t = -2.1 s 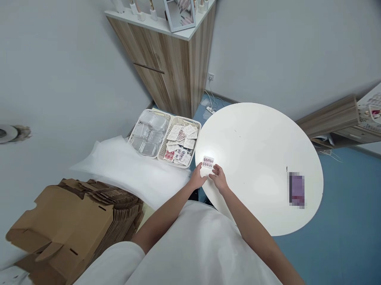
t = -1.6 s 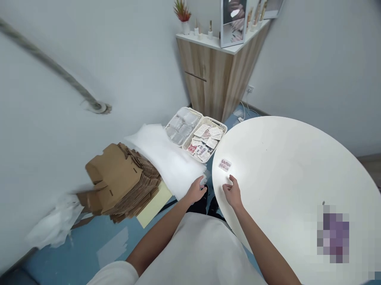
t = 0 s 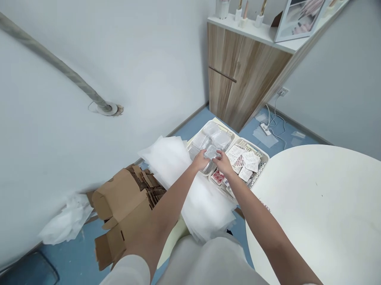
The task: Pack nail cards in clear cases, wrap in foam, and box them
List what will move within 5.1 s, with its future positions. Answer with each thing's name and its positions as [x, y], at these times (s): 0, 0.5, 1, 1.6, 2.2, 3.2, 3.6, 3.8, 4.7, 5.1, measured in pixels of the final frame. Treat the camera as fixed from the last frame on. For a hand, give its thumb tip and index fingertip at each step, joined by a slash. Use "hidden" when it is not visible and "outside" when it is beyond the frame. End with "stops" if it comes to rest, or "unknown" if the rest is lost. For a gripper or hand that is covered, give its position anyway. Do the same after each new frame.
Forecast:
clear hinged plastic case: [211, 152] [213, 153] [217, 190] outside outside outside outside outside outside outside
left hand: [209, 160]/[206, 151] [208, 161]/[205, 151] [208, 191]/[204, 182] outside/[259, 262] outside outside outside outside outside outside
right hand: [214, 160]/[217, 151] [218, 159]/[221, 152] [227, 197]/[234, 186] outside outside outside outside outside outside outside

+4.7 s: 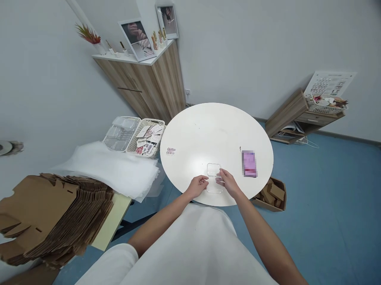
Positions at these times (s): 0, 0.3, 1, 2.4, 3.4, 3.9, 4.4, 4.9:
card of pink press-on nails: [171, 150] [171, 150] [171, 150] [171, 150] [172, 153] [181, 159] [207, 176] [211, 175]
clear hinged plastic case: [213, 177] [210, 178] [210, 175] [211, 168] stops
left hand: [209, 183]/[209, 180] [205, 180]/[206, 178] [204, 181]/[205, 178] [170, 164]/[171, 159] [167, 157]/[171, 149] [177, 164]/[180, 153] [202, 183]/[205, 170] [206, 182]/[208, 170]
right hand: [221, 173]/[219, 171] [216, 186]/[215, 179] [213, 186]/[215, 179] [188, 173]/[186, 171] [176, 158]/[177, 150] [185, 166]/[188, 156] [211, 184]/[212, 172] [216, 182]/[216, 171]

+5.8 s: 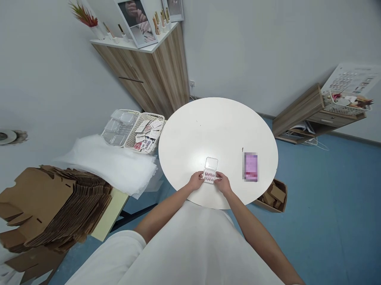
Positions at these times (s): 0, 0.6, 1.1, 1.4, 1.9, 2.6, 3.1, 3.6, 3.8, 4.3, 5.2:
card of pink press-on nails: [210, 177] [216, 180] [219, 183] [220, 182] [220, 181] [218, 178] [202, 174] [170, 154] [169, 150] hidden hidden
clear hinged plastic case: [210, 171] [217, 175] [220, 179] [221, 180] [220, 180] [218, 177] [202, 174] [171, 155] [169, 150] [168, 149] [168, 144]
left hand: [204, 180]/[205, 174] [211, 181]/[210, 174] [213, 182]/[213, 176] [213, 181]/[214, 175] [215, 183]/[212, 176] [213, 181]/[210, 186] [196, 175]/[194, 181] [166, 162]/[166, 154] [165, 158]/[165, 150] [166, 157]/[164, 150] [161, 165]/[162, 157]
right hand: [216, 181]/[216, 172] [226, 174]/[224, 171] [230, 176]/[229, 173] [230, 179]/[228, 176] [229, 179]/[227, 173] [223, 182]/[227, 181] [202, 181]/[203, 171] [171, 161]/[173, 152] [170, 156]/[171, 147] [169, 154]/[175, 146] [167, 166]/[171, 160]

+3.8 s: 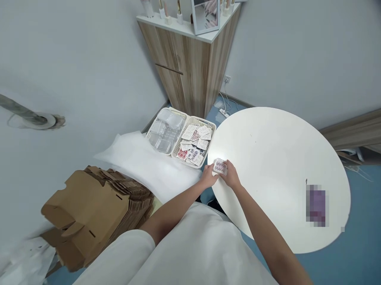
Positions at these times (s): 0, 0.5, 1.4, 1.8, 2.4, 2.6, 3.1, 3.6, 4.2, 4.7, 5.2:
card of pink press-on nails: [220, 167] hidden hidden [218, 158] stops
clear hinged plastic case: [220, 167] [218, 164] [218, 158] stops
left hand: [217, 176]/[214, 165] [216, 174]/[211, 163] [214, 185]/[214, 175] [197, 209]/[197, 202] [175, 195]/[166, 184] [174, 196]/[166, 185] [174, 192]/[170, 185] [167, 185]/[171, 186] [165, 186]/[168, 188] [166, 187]/[170, 189] [178, 186]/[173, 181]
right hand: [221, 174]/[223, 163] [220, 171]/[226, 162] [221, 187]/[222, 179] [205, 199]/[200, 195] [177, 183]/[174, 173] [178, 179]/[174, 174] [180, 177]/[178, 177] [168, 193]/[166, 192] [175, 180]/[178, 174] [167, 180]/[171, 168] [196, 175]/[193, 172]

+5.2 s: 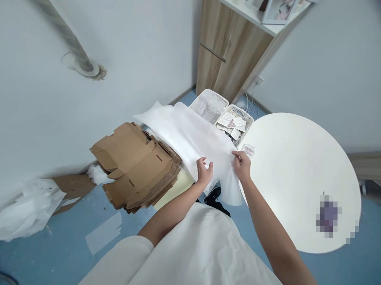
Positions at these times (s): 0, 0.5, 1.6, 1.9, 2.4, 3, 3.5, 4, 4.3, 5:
card of pink press-on nails: [249, 150] [249, 150] [249, 150] [249, 150] [249, 150] [249, 150] [249, 151] [274, 175] [282, 198] [282, 204]
clear hinged plastic case: [249, 150] [249, 150] [249, 150] [249, 150] [249, 150] [249, 150] [248, 151] [271, 175] [277, 195] [272, 200]
white foam sheet: [193, 142] [271, 185] [301, 195] [295, 188] stops
left hand: [211, 164]/[207, 159] [260, 188]/[253, 176] [274, 194]/[272, 180] [270, 198]/[275, 186] [267, 200]/[271, 189] [254, 168]/[249, 156] [243, 157]/[241, 147] [267, 180]/[268, 171] [273, 201]/[277, 193] [272, 214]/[273, 208]
right hand: [238, 157]/[233, 154] [302, 205]/[300, 198] [300, 210]/[307, 206] [283, 210]/[289, 201] [286, 210]/[290, 200] [274, 188]/[273, 178] [255, 166]/[255, 155] [278, 193]/[278, 181] [290, 216]/[286, 203] [275, 225]/[274, 219]

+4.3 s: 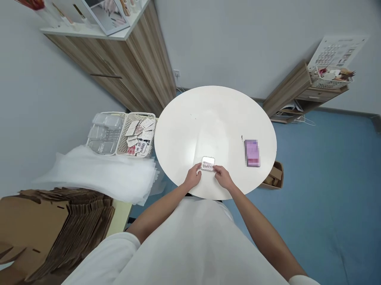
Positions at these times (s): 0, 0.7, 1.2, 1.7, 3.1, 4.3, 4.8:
white foam sheet: [211, 149] [211, 149] [211, 154] [208, 152] [207, 152] [208, 152] [209, 158]
left hand: [199, 172]/[201, 164] [203, 184]/[203, 178] [197, 181]/[200, 181] [194, 174]/[194, 174] [205, 176]/[205, 174] [200, 179]/[204, 169] [202, 175]/[203, 175]
right hand: [218, 175]/[212, 167] [212, 191]/[211, 186] [213, 188]/[213, 182] [222, 177]/[221, 181] [213, 176]/[213, 174] [211, 180]/[208, 171] [212, 178]/[211, 176]

